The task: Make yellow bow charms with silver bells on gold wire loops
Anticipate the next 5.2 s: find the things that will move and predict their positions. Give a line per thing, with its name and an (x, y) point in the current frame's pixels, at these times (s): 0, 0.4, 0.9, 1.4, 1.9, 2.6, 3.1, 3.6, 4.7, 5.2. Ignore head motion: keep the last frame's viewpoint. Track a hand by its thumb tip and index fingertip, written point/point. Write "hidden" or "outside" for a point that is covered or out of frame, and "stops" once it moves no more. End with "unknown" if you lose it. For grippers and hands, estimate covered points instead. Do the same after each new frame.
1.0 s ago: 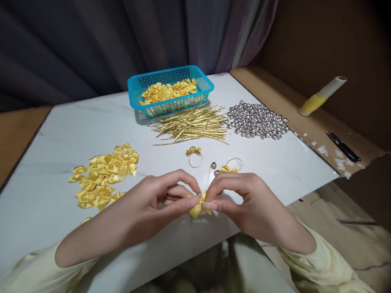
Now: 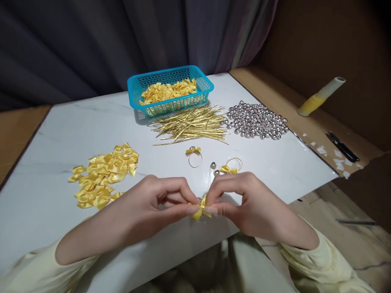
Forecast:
yellow satin bow with silver bell: (200, 209) (199, 207) (198, 210) (197, 210) (196, 211) (197, 211) (197, 212) (198, 212) (200, 195) (199, 198)
gold wire tie: (204, 208) hidden hidden hidden (201, 215) (202, 211) (203, 208) hidden (202, 215) (204, 217)
left hand: (199, 212)/(195, 216) (201, 208)/(192, 215) (197, 210)/(190, 218) (199, 212)/(191, 218) (197, 212)/(189, 218) (196, 216)/(196, 219) (195, 211)/(191, 221) (197, 215)/(190, 221) (192, 196)/(194, 203) (192, 200)/(191, 208)
right hand: (209, 206)/(210, 217) (208, 205)/(206, 213) (211, 205)/(203, 215) (204, 206)/(205, 216) (206, 208)/(203, 216) (209, 205)/(204, 217) (205, 207)/(202, 214) (219, 208)/(202, 215) (218, 195)/(206, 208) (217, 195)/(208, 210)

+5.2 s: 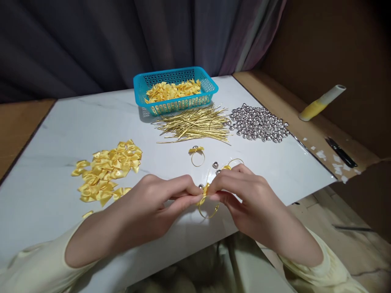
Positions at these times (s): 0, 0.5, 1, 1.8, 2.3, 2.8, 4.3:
yellow satin bow with silver bell: (203, 194) (202, 192) (201, 194) (201, 196) (201, 199) (202, 201) (202, 217)
gold wire tie: (208, 212) (208, 212) (208, 212) (209, 213) (210, 215) (212, 217) (211, 229)
left hand: (197, 195)/(195, 204) (196, 198)/(197, 205) (195, 202)/(198, 204) (197, 203)/(198, 205) (197, 205)/(199, 210) (198, 207)/(199, 211) (201, 211)/(200, 212)
right hand: (221, 192)/(212, 206) (214, 191)/(210, 203) (216, 192)/(212, 206) (223, 194)/(214, 208) (224, 195)/(214, 209) (226, 196)/(218, 212) (219, 210)/(208, 219)

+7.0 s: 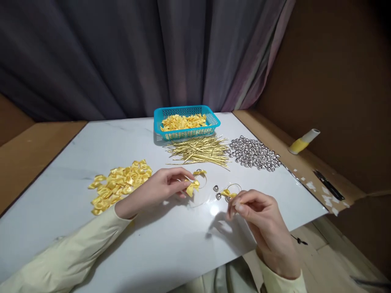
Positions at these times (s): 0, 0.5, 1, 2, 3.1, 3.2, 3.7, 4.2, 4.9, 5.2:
yellow satin bow with silver bell: (192, 187) (182, 191) stops
gold wire tie: (233, 208) (213, 224) (196, 199) (191, 246) (189, 243) (189, 243) (189, 240) (189, 242) (192, 241) (192, 222)
left hand: (191, 181)/(194, 182) (201, 217)/(215, 220) (200, 213)/(208, 228) (192, 274)/(178, 283) (184, 248)/(181, 262) (183, 249)/(179, 264) (186, 248)/(183, 264) (188, 247)/(186, 264) (191, 244)/(188, 262) (194, 226)/(191, 243)
right hand: (232, 205)/(235, 208) (217, 180)/(220, 184) (216, 180)/(219, 187) (193, 265)/(192, 240) (192, 247)/(186, 248) (191, 247)/(186, 248) (191, 249)/(193, 240) (190, 245)/(191, 246) (192, 239)/(193, 246) (199, 227)/(192, 219)

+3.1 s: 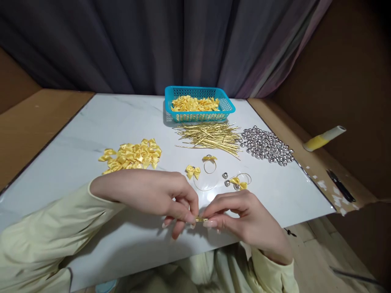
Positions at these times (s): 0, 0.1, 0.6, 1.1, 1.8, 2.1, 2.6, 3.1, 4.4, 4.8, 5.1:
yellow satin bow with silver bell: (193, 172) (193, 172) (193, 172) (193, 172) (193, 172) (193, 172) (193, 172) hidden (191, 176) (199, 172) (203, 171)
gold wire tie: (200, 220) (200, 220) (200, 217) (200, 219) (203, 218) (205, 200) (209, 191) (207, 187) (200, 181) (207, 183) (211, 185)
left hand: (196, 223)/(191, 235) (194, 224)/(190, 237) (197, 223)/(194, 237) (200, 222)/(197, 238) (203, 221)/(198, 236) (208, 205)/(204, 220) (208, 184)/(213, 197) (206, 180)/(212, 192) (192, 173)/(192, 174) (199, 172)/(208, 172) (203, 172)/(214, 167)
right hand: (203, 223)/(197, 224) (202, 224)/(196, 224) (203, 225)/(204, 218) (201, 221)/(200, 222) (203, 216)/(204, 223) (211, 206)/(206, 197) (218, 193)/(209, 183) (215, 185)/(207, 179) (201, 172)/(199, 177) (213, 173)/(204, 179) (217, 174)/(209, 182)

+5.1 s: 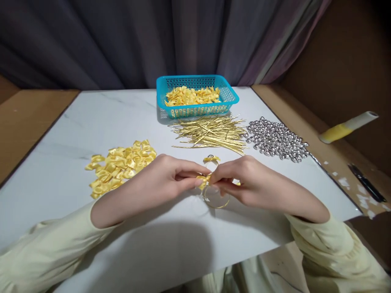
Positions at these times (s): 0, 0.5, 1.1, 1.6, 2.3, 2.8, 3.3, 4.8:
yellow satin bow with silver bell: (204, 180) (207, 181) (208, 179) (209, 176) (210, 180) (211, 186) (210, 190) (208, 190)
gold wire tie: (215, 198) (216, 194) (220, 194) (217, 195) (218, 197) (217, 197) (216, 201) (223, 204)
left hand: (204, 183)/(218, 174) (203, 184)/(215, 181) (208, 192)/(211, 188) (205, 186)/(202, 194) (205, 186)/(205, 196) (202, 188)/(212, 182) (204, 192)/(208, 189) (212, 193)/(215, 196)
right hand: (221, 184)/(212, 195) (226, 182)/(213, 189) (227, 181)/(216, 190) (227, 183)/(213, 189) (226, 184)/(222, 194) (227, 185)/(227, 196) (226, 188)/(216, 197) (228, 189)/(216, 196)

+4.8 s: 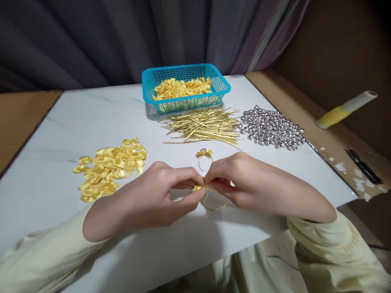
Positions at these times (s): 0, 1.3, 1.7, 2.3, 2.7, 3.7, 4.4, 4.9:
yellow satin bow with silver bell: (198, 187) hidden (218, 180) (212, 173) (207, 169) (211, 153) (212, 160) (215, 163)
gold wire tie: (213, 201) (215, 197) (247, 188) (268, 174) (263, 175) (225, 169) (224, 182) (224, 183)
left hand: (201, 191)/(205, 193) (202, 177)/(208, 177) (213, 185)/(207, 184) (228, 180)/(204, 185) (210, 172)/(197, 185) (215, 156)/(210, 158) (209, 168)/(213, 169) (222, 170)/(209, 178)
right hand: (218, 185)/(206, 193) (218, 181)/(210, 189) (241, 179)/(237, 188) (258, 170)/(256, 174) (253, 171)/(252, 174) (221, 164)/(218, 171) (224, 167)/(219, 175) (224, 169)/(224, 180)

